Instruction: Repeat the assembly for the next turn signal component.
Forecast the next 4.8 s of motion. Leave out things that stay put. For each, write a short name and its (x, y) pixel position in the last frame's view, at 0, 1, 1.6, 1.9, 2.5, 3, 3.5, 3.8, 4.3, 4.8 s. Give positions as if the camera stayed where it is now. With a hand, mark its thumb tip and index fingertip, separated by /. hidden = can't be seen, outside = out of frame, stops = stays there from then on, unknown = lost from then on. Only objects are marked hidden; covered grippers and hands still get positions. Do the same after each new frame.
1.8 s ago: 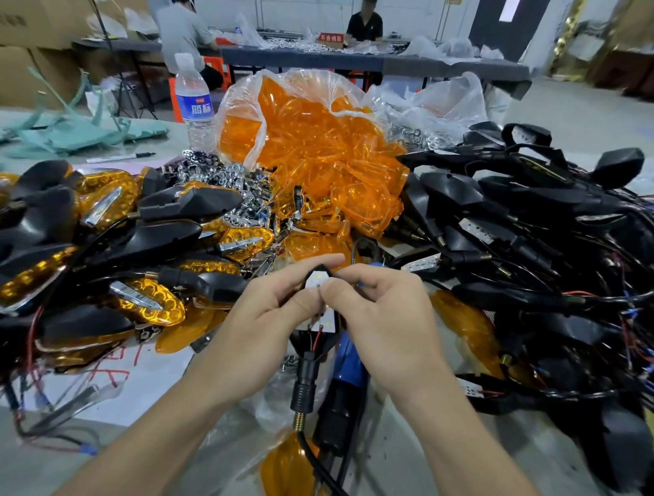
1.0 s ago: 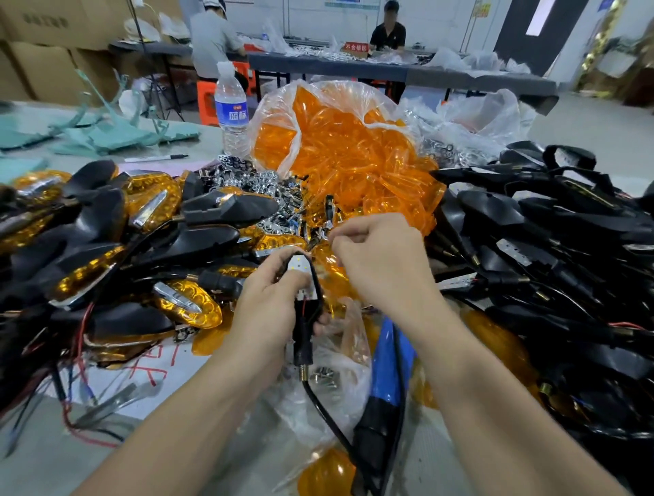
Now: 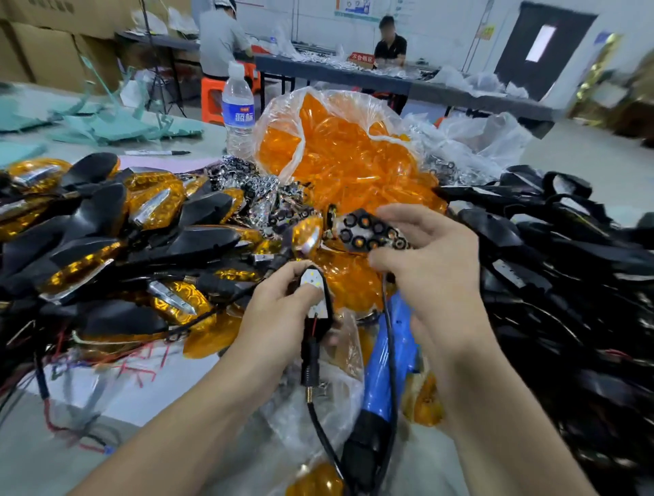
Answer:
black turn signal housing with cable: (315, 305) (325, 324) (319, 340) (323, 343) (334, 347) (342, 346) (354, 357) (342, 341) (321, 326) (324, 327)
chrome LED reflector insert: (368, 232) (370, 319) (342, 327) (339, 335) (341, 328) (347, 328) (366, 337) (347, 320) (324, 304) (326, 306)
amber lens with chrome strip: (424, 399) (424, 399) (424, 399) (424, 399) (424, 399) (424, 399) (424, 399) (424, 399) (440, 426) (430, 434)
left hand: (316, 294)/(328, 277) (334, 300)/(349, 287) (339, 302)/(358, 291) (350, 308)/(358, 295) (345, 320)/(371, 292) (346, 319)/(369, 285) (368, 336)/(390, 296) (349, 313)/(374, 299) (321, 300)/(346, 292) (324, 304)/(342, 290)
right hand: (370, 263)/(375, 213) (375, 325)/(379, 306) (349, 321)/(370, 283) (347, 324)/(341, 303) (345, 314)/(349, 293) (356, 308)/(363, 298) (380, 300)/(380, 293) (426, 291)/(422, 291) (407, 378)/(415, 378) (450, 472)/(417, 419)

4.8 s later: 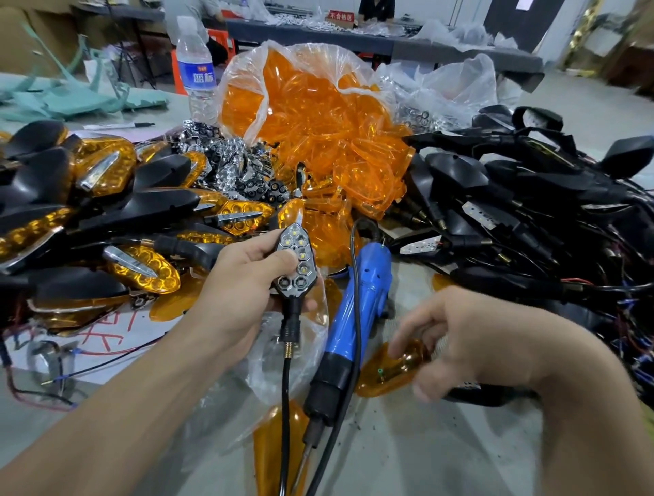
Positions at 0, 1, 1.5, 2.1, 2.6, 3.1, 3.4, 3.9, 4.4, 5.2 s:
black turn signal housing with cable: (293, 281) (282, 283) (293, 285) (298, 280) (288, 275) (291, 280) (286, 284) (300, 281) (309, 286) (370, 247)
chrome LED reflector insert: (294, 261) (276, 234) hidden hidden hidden hidden hidden hidden hidden hidden
amber lens with chrome strip: (391, 368) (291, 254) (297, 253) (304, 249) (298, 250) (303, 257) (281, 264) (282, 261) (289, 272) (381, 222)
left hand: (291, 259)/(309, 244) (284, 242)/(305, 228) (299, 251)/(306, 229) (289, 250)/(300, 215) (300, 268)/(296, 213) (295, 250)/(306, 216) (282, 234)/(299, 226) (283, 221)/(317, 225) (294, 231)/(323, 235) (345, 279)/(354, 232)
right hand: (413, 402)/(385, 359) (302, 259)/(305, 241) (298, 275)/(307, 236) (299, 279)/(305, 241) (297, 289)/(302, 232) (298, 284)/(304, 217) (278, 285)/(287, 226) (303, 263)/(297, 237) (287, 267)/(289, 237) (407, 213)/(366, 215)

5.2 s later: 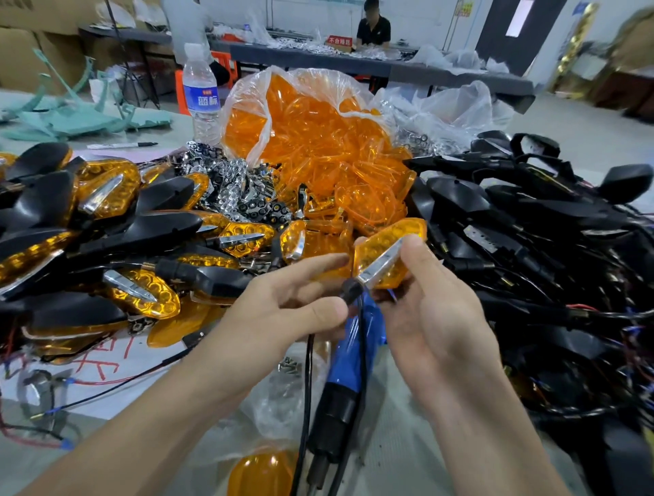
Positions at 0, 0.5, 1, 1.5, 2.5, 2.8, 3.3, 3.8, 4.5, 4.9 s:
black turn signal housing with cable: (374, 274) (339, 275) (341, 282) (344, 282) (361, 294) (362, 299) (351, 306) (338, 275) (340, 279) (329, 272)
amber lens with chrome strip: (388, 256) (362, 284) (366, 291) (370, 291) (373, 284) (370, 285) (358, 283) (364, 285) (366, 294) (342, 289)
left hand: (349, 307)/(358, 259) (356, 319)/(350, 246) (343, 322)/(353, 265) (349, 317)/(354, 263) (338, 279)/(356, 287) (339, 295)/(351, 270) (356, 321)/(352, 271) (355, 304)/(360, 262) (336, 294)/(347, 254) (342, 309)/(343, 249)
right hand: (411, 241)/(368, 240) (353, 314)/(355, 262) (357, 309)/(345, 259) (357, 311)/(346, 259) (359, 272)/(349, 277) (364, 267)/(359, 288) (374, 250)/(371, 311) (359, 298)/(353, 250) (347, 300)/(340, 251) (362, 281)/(348, 246)

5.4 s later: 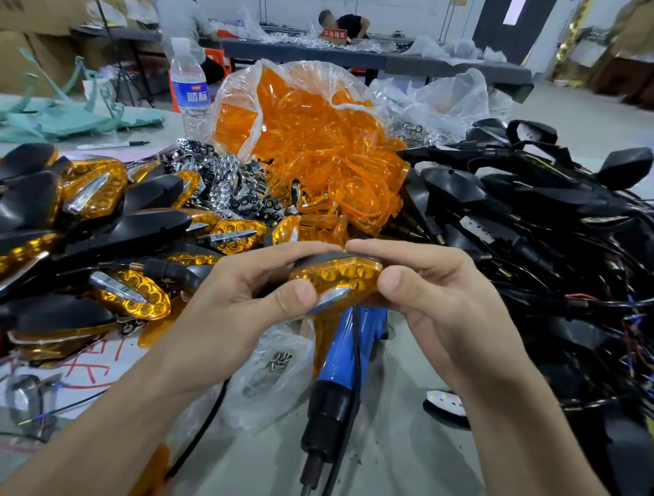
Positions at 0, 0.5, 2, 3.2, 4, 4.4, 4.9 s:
black turn signal housing with cable: (325, 266) (324, 264) (342, 281) (332, 283) (331, 276) (328, 283) (327, 285)
amber lens with chrome strip: (335, 284) (333, 283) (317, 280) (299, 276) (305, 278) (303, 285) (307, 279)
left hand: (324, 280)/(344, 243) (313, 285)/(337, 238) (335, 350)/(339, 226) (327, 352)/(319, 226) (331, 355)/(325, 230) (328, 356)/(325, 235) (326, 348)/(331, 228)
right hand: (372, 265)/(347, 235) (378, 261)/(344, 245) (318, 292)/(309, 247) (313, 279)/(302, 258) (315, 287)/(302, 252) (308, 292)/(295, 270) (289, 293)/(293, 286)

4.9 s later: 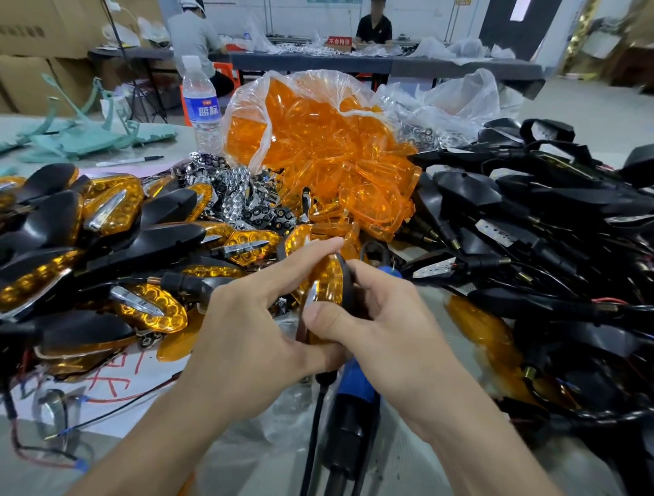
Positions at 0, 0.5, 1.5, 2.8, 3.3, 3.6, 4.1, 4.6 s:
black turn signal housing with cable: (342, 297) (316, 319) (352, 272) (332, 272) (320, 269) (309, 277) (315, 280) (317, 277)
amber lens with chrome strip: (322, 291) (299, 325) (377, 290) (319, 288) (307, 295) (297, 304) (304, 305) (306, 302)
left hand: (344, 361)/(345, 239) (339, 316)/(336, 286) (358, 320)/(350, 251) (294, 246)/(323, 244) unknown
right hand: (304, 306)/(308, 298) (284, 332)/(273, 287) (374, 303)/(363, 245) (304, 314)/(307, 283) (287, 317)/(282, 302) (278, 329)/(270, 302) (284, 323)/(274, 301) (291, 315)/(289, 306)

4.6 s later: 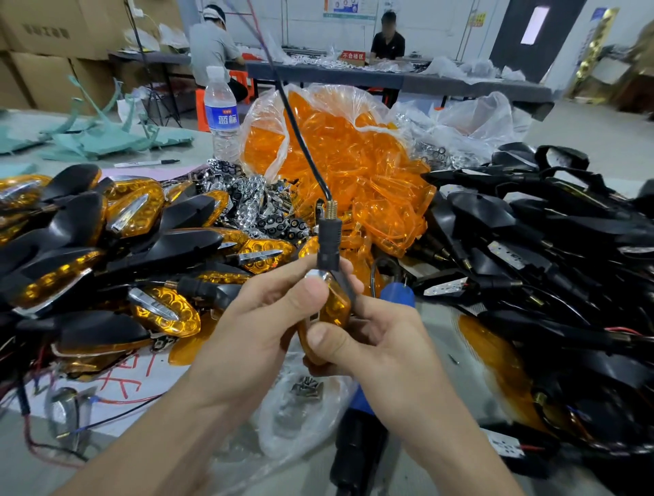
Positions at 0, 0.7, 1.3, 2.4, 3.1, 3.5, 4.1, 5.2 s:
black turn signal housing with cable: (335, 291) (334, 297) (321, 292) (279, 304) (280, 302) (281, 302) (295, 308) (309, 322)
amber lens with chrome strip: (324, 315) (317, 291) (294, 308) hidden hidden hidden hidden hidden
left hand: (334, 277)/(349, 269) (362, 315)/(356, 247) (296, 239)/(328, 267) (302, 302)/(319, 293) (296, 319)/(321, 299) (297, 323)/(322, 301) (312, 343)/(334, 317) (331, 359)/(337, 342)
right hand: (309, 328)/(306, 318) (352, 276)/(348, 337) (326, 304)/(330, 303) (321, 370)/(310, 387) (316, 374)/(306, 386) (312, 355)/(302, 367) (344, 319)/(341, 319) (341, 311)/(334, 310)

